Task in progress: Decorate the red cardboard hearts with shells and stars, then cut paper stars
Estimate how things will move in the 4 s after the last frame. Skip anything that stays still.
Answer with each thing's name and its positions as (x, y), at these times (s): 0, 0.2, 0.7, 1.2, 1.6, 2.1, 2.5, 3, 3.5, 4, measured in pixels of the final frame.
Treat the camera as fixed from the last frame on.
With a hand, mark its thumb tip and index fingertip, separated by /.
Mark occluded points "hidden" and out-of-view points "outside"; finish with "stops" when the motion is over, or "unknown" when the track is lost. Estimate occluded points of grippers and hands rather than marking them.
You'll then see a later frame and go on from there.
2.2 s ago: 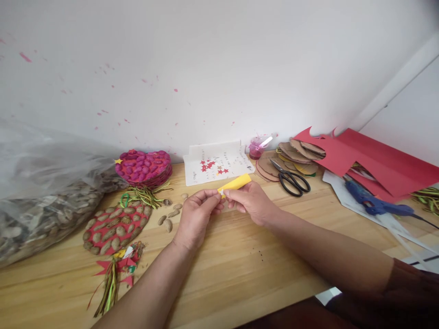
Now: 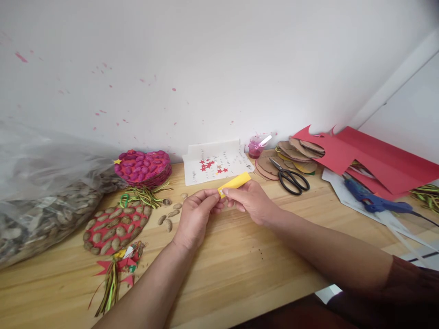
right hand: (222, 191)/(225, 196) (222, 192)/(225, 197) (222, 191)/(224, 196) (222, 191)/(223, 197) (222, 192)/(224, 197) (223, 187)/(225, 195) (222, 192)/(223, 196) (223, 194)/(224, 197) (263, 185)/(267, 184) (292, 182)/(297, 185)

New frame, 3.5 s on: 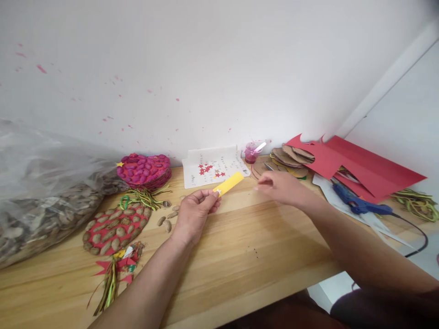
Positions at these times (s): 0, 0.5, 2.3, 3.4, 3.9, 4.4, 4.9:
yellow paper strip: (229, 184) (232, 185) (215, 174) (218, 176) (218, 176) (220, 175) (226, 176)
black scissors: (272, 168) (280, 180) (221, 215) (223, 214) (224, 214) (225, 212) (230, 214)
left hand: (222, 193)/(218, 197) (225, 193)/(219, 197) (211, 188)/(210, 190) (213, 188)/(212, 192) (213, 189)/(212, 192) (215, 188)/(213, 192) (218, 188)/(216, 193)
right hand: (258, 188)/(262, 188) (285, 187)/(291, 189) (213, 220)/(229, 226) (216, 219)/(232, 224) (216, 218)/(228, 224) (217, 219)/(228, 224) (223, 219)/(236, 226)

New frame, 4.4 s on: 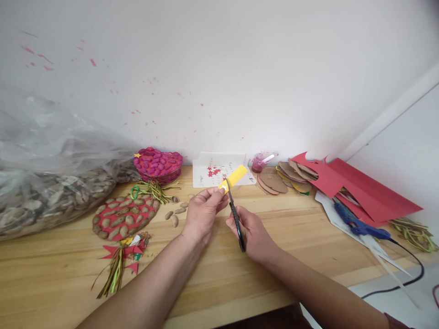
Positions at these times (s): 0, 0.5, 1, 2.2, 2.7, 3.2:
yellow paper strip: (235, 177) (240, 179) (255, 196) (259, 205) stops
black scissors: (235, 213) (240, 215) (255, 221) (255, 223) stops
left hand: (228, 188)/(225, 193) (232, 189)/(227, 194) (242, 200)/(233, 204) (242, 205)/(235, 209) (244, 207)/(237, 211) (244, 209)/(237, 212)
right hand: (226, 219)/(235, 225) (231, 220)/(243, 228) (246, 228)/(260, 238) (252, 231)/(264, 246) stops

